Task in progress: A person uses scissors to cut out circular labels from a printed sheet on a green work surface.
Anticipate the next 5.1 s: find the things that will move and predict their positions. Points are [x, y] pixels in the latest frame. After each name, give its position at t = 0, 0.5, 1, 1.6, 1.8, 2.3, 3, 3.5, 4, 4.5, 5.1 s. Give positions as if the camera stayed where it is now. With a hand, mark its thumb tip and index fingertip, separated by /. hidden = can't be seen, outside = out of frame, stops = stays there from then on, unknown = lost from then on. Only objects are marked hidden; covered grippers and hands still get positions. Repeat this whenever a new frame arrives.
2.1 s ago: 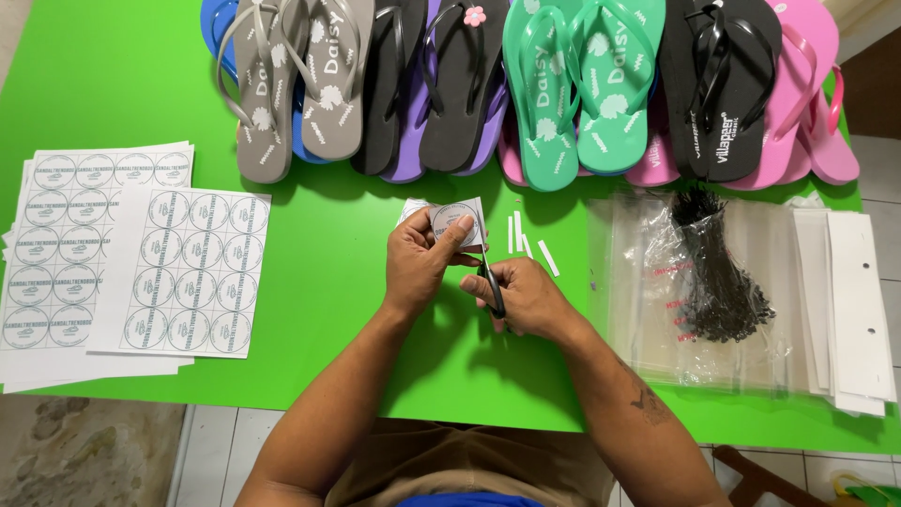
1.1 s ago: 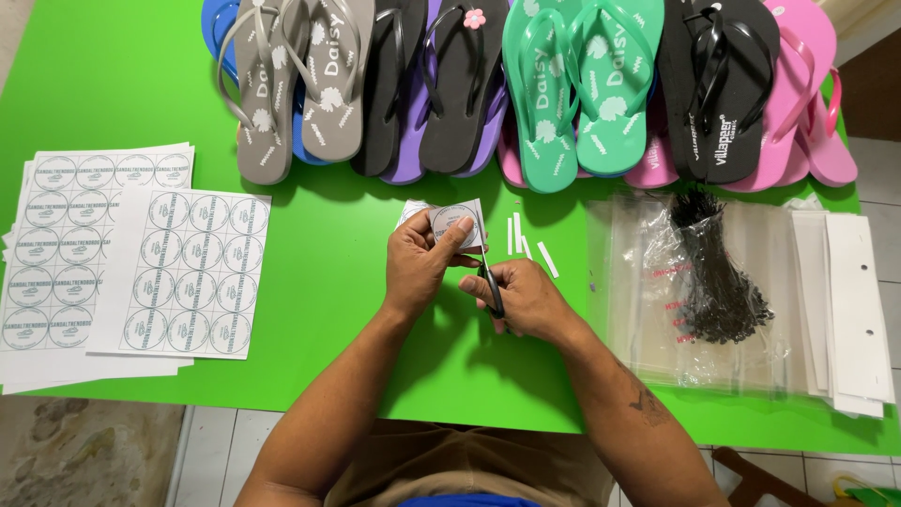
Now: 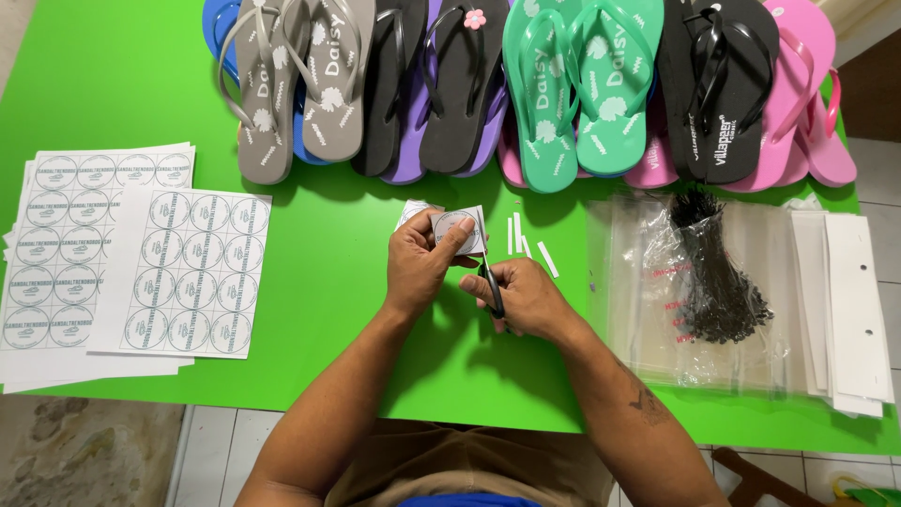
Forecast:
black-handled scissors: [487, 270] [487, 270] [487, 269] [489, 269] [489, 269] [489, 269] [524, 241] [546, 233] stops
small square paper label: [458, 230] [458, 232] [458, 231] [459, 233] [460, 233] [460, 234] [456, 230] [419, 213] [428, 224] stops
left hand: [473, 219]/[466, 227] [473, 222]/[467, 229] [474, 221]/[466, 228] [475, 226]/[467, 231] [475, 227]/[467, 230] [479, 226]/[470, 231] [476, 218]/[466, 222] [436, 210]/[415, 201] [458, 239]/[409, 193] [437, 226]/[413, 197] [440, 222]/[423, 205]
right hand: [460, 278]/[481, 308] [461, 277]/[482, 306] [460, 278]/[483, 307] [460, 275]/[482, 305] [460, 275]/[483, 305] [458, 275]/[483, 307] [519, 218]/[488, 262] [536, 217]/[505, 245] [531, 218]/[504, 246] [526, 221]/[502, 247] [524, 221]/[502, 247]

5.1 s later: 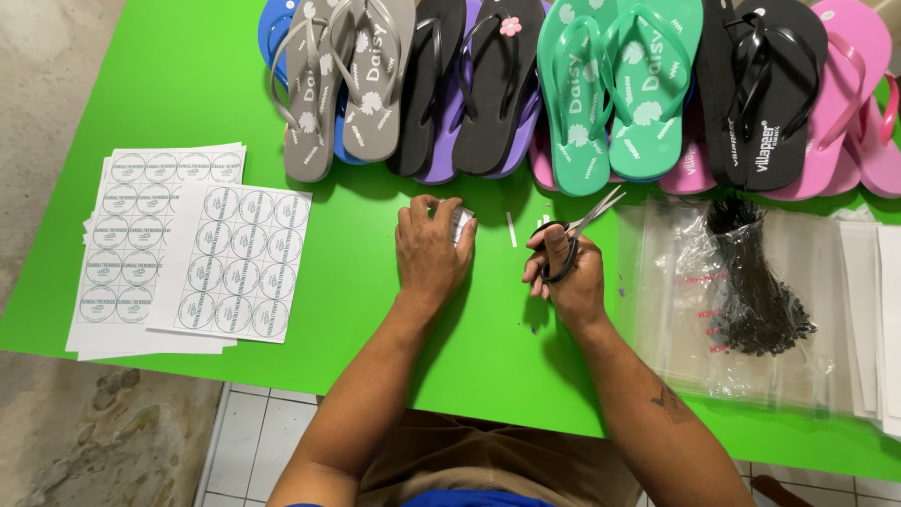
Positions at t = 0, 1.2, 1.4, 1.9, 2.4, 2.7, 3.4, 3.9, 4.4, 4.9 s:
black-handled scissors: [570, 234] [573, 232] [572, 232] [570, 232] [586, 241] [593, 239] [611, 230] [625, 230] [604, 224] [635, 227]
printed sheet of twelve round labels: [232, 261] [240, 265] [240, 266] [280, 271] [413, 165] [473, 194] [516, 167] [520, 200] [497, 231] [546, 167]
left hand: [470, 223]/[455, 206] [237, 216]/[249, 183] [235, 210]/[246, 187] [254, 225]/[262, 217] [369, 160]/[354, 138] [438, 179]/[430, 157] [440, 194]/[432, 175] [451, 214]/[445, 195] [426, 205]/[428, 191] [478, 235]/[499, 193]
right hand: [554, 223]/[531, 249] [556, 220]/[534, 244] [557, 227]/[532, 244] [555, 230]/[532, 243] [559, 252]/[541, 220] [531, 246]/[553, 217] [567, 213]/[605, 212] [579, 206]/[617, 209] [553, 226]/[594, 212] [597, 208]/[632, 216]

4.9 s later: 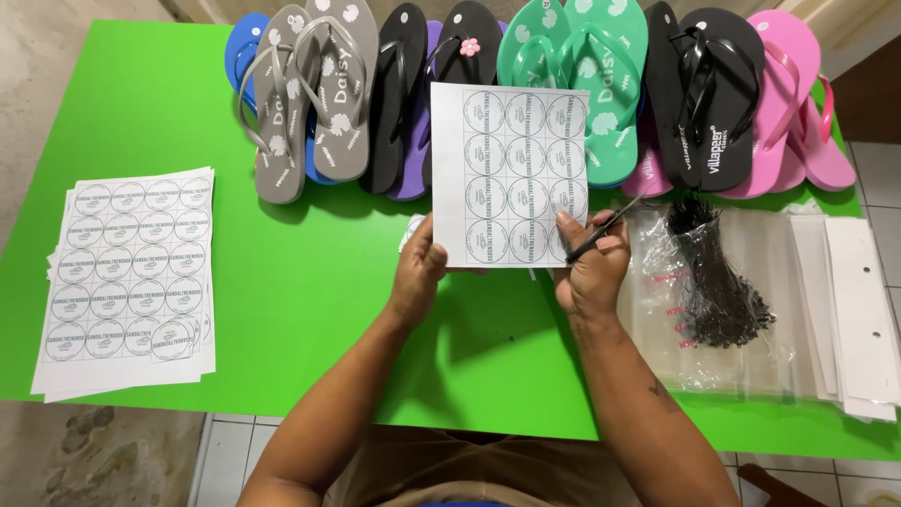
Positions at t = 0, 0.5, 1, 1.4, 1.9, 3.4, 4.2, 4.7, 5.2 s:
black-handled scissors: [601, 230] [592, 226] [525, 273] [515, 286] [525, 270] [520, 265] stops
printed sheet of twelve round labels: [508, 177] [472, 164] [449, 149] [449, 144] [465, 144] [473, 147] [466, 145] stops
left hand: [449, 246]/[469, 204] [501, 203]/[511, 222] [476, 206]/[471, 205] [469, 207]/[481, 218] [506, 198]/[497, 229] [498, 207]/[499, 221] [497, 202]/[498, 214] [498, 199]/[494, 213] [495, 198]/[491, 208]
right hand: [565, 214]/[598, 220] [562, 201]/[574, 211] [507, 275]/[518, 320] [496, 293]/[506, 327] [503, 268]/[505, 306] [496, 262]/[507, 307] stops

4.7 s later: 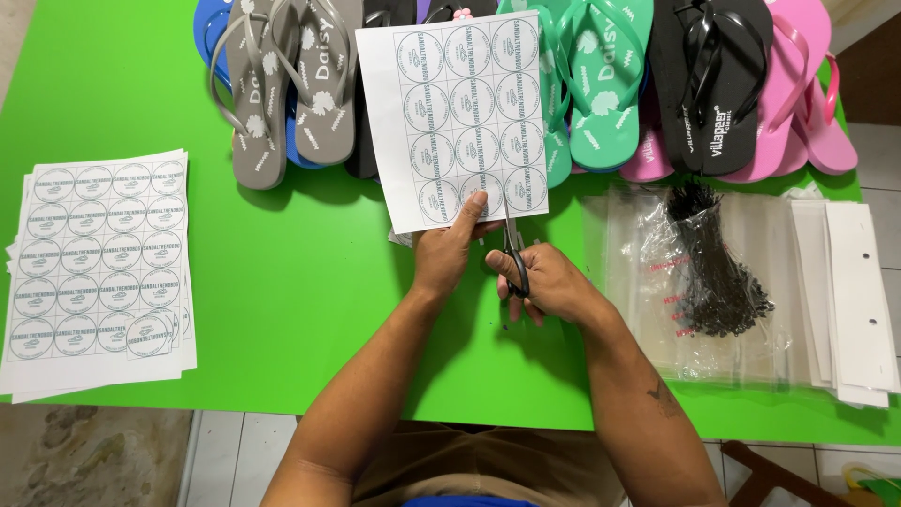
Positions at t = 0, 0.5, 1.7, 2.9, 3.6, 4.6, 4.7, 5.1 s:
printed sheet of twelve round labels: [456, 124] [455, 123] [460, 130] [460, 131] [460, 130] [477, 141] stops
left hand: [493, 184]/[487, 198] [490, 183]/[485, 193] [503, 195]/[488, 214] [503, 202]/[482, 206] [500, 202]/[478, 196] [514, 199]/[488, 207] [511, 203]/[488, 210] [509, 206]/[487, 213]

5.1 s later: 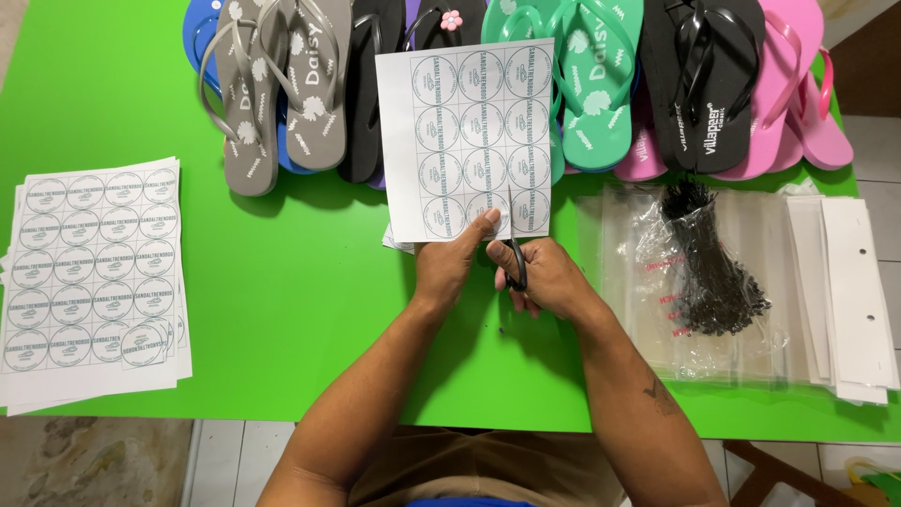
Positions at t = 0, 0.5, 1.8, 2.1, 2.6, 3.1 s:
printed sheet of twelve round labels: [467, 144] [467, 142] [476, 144] [481, 146] [488, 150] [488, 149]
left hand: [502, 208]/[481, 215] [502, 213]/[475, 206] [505, 209]/[481, 213] [507, 219]/[486, 220] [519, 219]/[498, 221] [518, 201]/[496, 212]

